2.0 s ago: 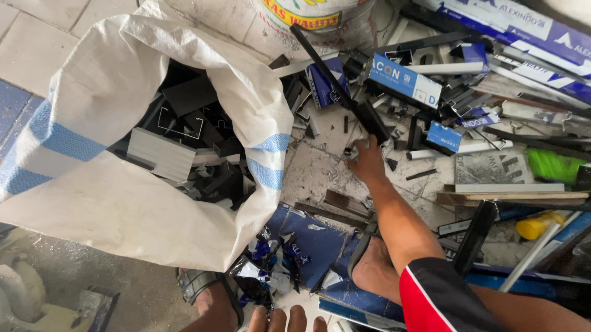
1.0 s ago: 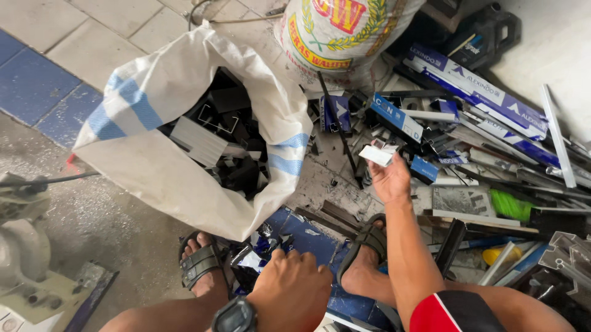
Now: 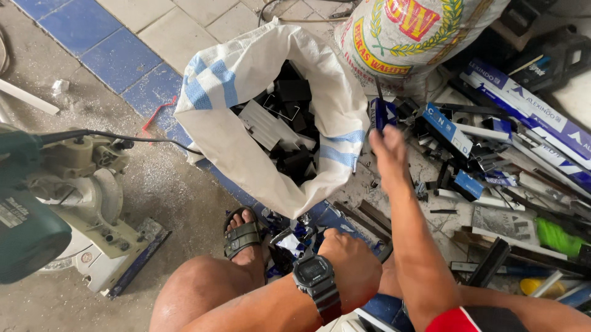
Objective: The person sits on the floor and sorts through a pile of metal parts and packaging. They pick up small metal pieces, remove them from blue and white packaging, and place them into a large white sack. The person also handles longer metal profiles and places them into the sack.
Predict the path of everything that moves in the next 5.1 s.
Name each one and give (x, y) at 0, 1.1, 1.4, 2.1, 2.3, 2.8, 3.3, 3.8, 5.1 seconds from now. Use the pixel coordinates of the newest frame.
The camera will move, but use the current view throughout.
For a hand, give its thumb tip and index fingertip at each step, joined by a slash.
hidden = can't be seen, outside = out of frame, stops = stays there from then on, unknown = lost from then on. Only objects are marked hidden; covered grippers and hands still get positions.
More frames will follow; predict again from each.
small thin metal clip: hidden (406, 172) (404, 170) (394, 183) (378, 178) (392, 182) (394, 185) (389, 191) hidden
left hand: (363, 274)/(355, 290) (401, 192)/(408, 185) (394, 185)/(397, 176) (382, 193)/(381, 197) (371, 188)/(372, 191) (377, 191)/(374, 199) (380, 194)/(376, 207) (374, 196)/(368, 208) (344, 136)/(337, 126)
right hand: (373, 129)/(387, 126) (413, 177)/(398, 182) (420, 190)/(420, 184) (408, 189)/(399, 192) (426, 187)/(414, 187) (392, 187)/(392, 190) (394, 189)/(389, 195) (391, 190)/(390, 202) (379, 210)/(385, 216)

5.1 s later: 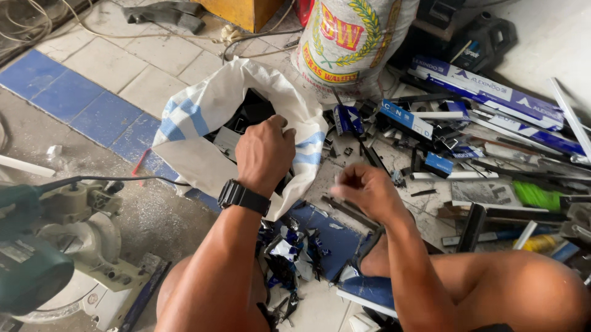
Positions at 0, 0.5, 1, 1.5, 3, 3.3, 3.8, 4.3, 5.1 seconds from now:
long thin black strip: (349, 120) (349, 120) (349, 120) (357, 127) outside outside outside outside hidden
left hand: (288, 133)/(283, 127) (357, 147)/(368, 118) (346, 174)/(354, 170) (343, 181)/(340, 167) (396, 190)/(390, 174) (392, 190)/(386, 173) (391, 194)/(387, 179) (388, 200)/(384, 184) (392, 200)/(389, 184)
right hand: (331, 188)/(339, 193) (383, 131)/(402, 139) (391, 168)/(391, 167) (379, 172)/(381, 172) outside outside outside outside outside

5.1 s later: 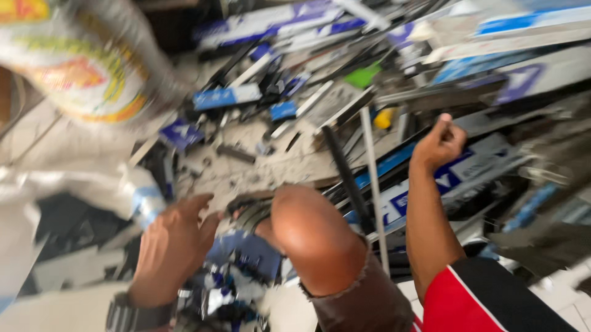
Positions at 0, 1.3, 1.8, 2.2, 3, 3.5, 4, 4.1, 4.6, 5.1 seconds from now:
short dark metal profile: (236, 154) (235, 157) (237, 160) (199, 152) (127, 219) (64, 277) stops
short thin black strip: (293, 142) (293, 142) (293, 142) (293, 142) (293, 142) (293, 142) (258, 166) (250, 166) (252, 168) (154, 163)
left hand: (219, 216)/(212, 198) (178, 246)/(171, 227) (156, 235)/(150, 221) (65, 245)/(69, 238) (22, 288)/(19, 275) (127, 247)/(133, 239) (168, 241)/(168, 233) (170, 242)/(170, 238) (159, 248)/(156, 242) (39, 257)/(37, 242)
right hand: (449, 119)/(443, 126) (240, 163)/(251, 146) (245, 166)/(248, 156) (207, 148)/(206, 134) (148, 174)/(146, 169) (266, 170)/(273, 149) (241, 177)/(242, 164) (236, 173)/(235, 163) (240, 177)/(237, 168) (117, 195)/(102, 176)

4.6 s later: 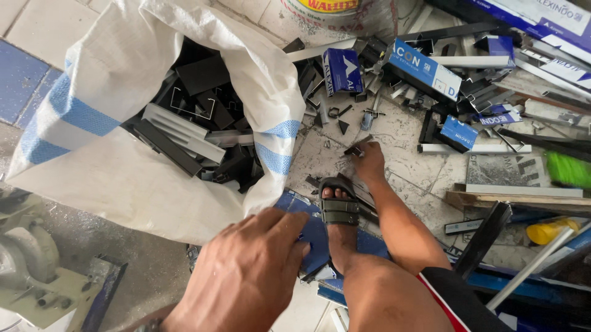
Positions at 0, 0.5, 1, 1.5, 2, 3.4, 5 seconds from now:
short thin black strip: (358, 145) (309, 93) hidden hidden hidden hidden hidden
bunch of small dark metal scraps: (342, 121) (342, 121) (342, 121) (342, 121) (333, 111) hidden hidden
left hand: (303, 247)/(301, 232) (202, 179)/(207, 151) (226, 219)/(240, 195) (265, 232)/(274, 211) (281, 226)/(285, 203) (324, 291)/(303, 293) unknown
right hand: (353, 156)/(357, 144) (282, 123)/(285, 89) (350, 108)/(363, 84) (326, 132)/(342, 101) (321, 116)/(332, 102) (344, 118)/(361, 96) (271, 106)/(271, 96)

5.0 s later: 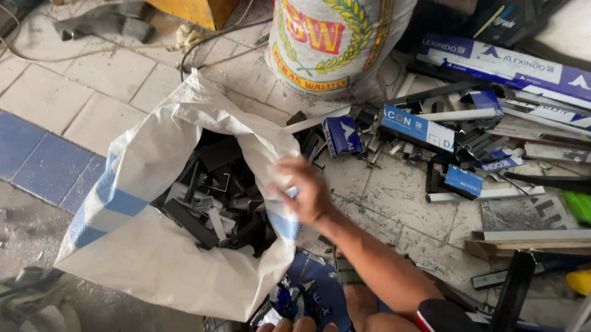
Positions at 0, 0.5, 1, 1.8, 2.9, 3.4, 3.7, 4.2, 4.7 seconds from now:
black angular metal offcuts: hidden hidden (348, 178) (264, 228) (208, 252) (281, 255) (292, 260) (285, 247) (263, 217)
right hand: (273, 184)/(272, 176) (309, 177)/(316, 159) (345, 189)/(346, 183) (297, 285)/(290, 283) (210, 230)/(186, 199) (281, 245)/(265, 247) (293, 255)/(289, 260) (288, 254)/(293, 260) (342, 212)/(356, 180)

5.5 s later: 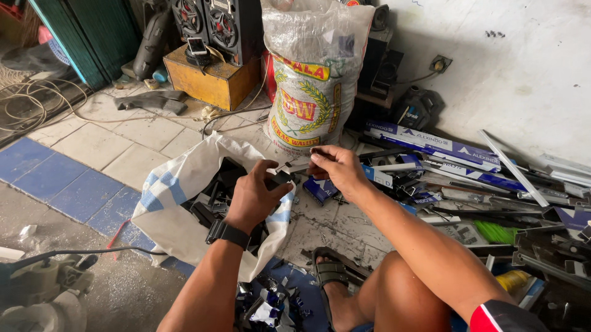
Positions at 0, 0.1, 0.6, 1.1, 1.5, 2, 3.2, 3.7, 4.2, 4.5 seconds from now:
black angular metal offcuts: (280, 179) (279, 178) (249, 185) hidden hidden hidden hidden hidden hidden hidden
black metal piece with blue Alexindo film: (320, 189) (320, 189) (320, 189) (320, 189) (320, 189) (324, 188) (328, 203) (293, 180) (287, 181) (306, 190)
strip of protective film: hidden hidden hidden hidden hidden hidden hidden (320, 203) (329, 277) hidden
left hand: (288, 185)/(273, 164) (282, 186)/(270, 169) (238, 164)/(235, 181) (223, 164)/(222, 170) (256, 216)/(256, 210) (272, 235)/(276, 231) (312, 154)/(301, 170) (266, 138)/(260, 160) (239, 142)/(252, 155) (277, 148)/(291, 169)
right hand: (310, 156)/(310, 151) (310, 157)/(311, 152) (291, 171)/(294, 160) (273, 173)/(271, 155) (340, 192)/(340, 193) (330, 199)/(330, 199) (337, 175)/(341, 179) (336, 221)/(340, 226) (328, 292)/(338, 283) (318, 205)/(320, 191)

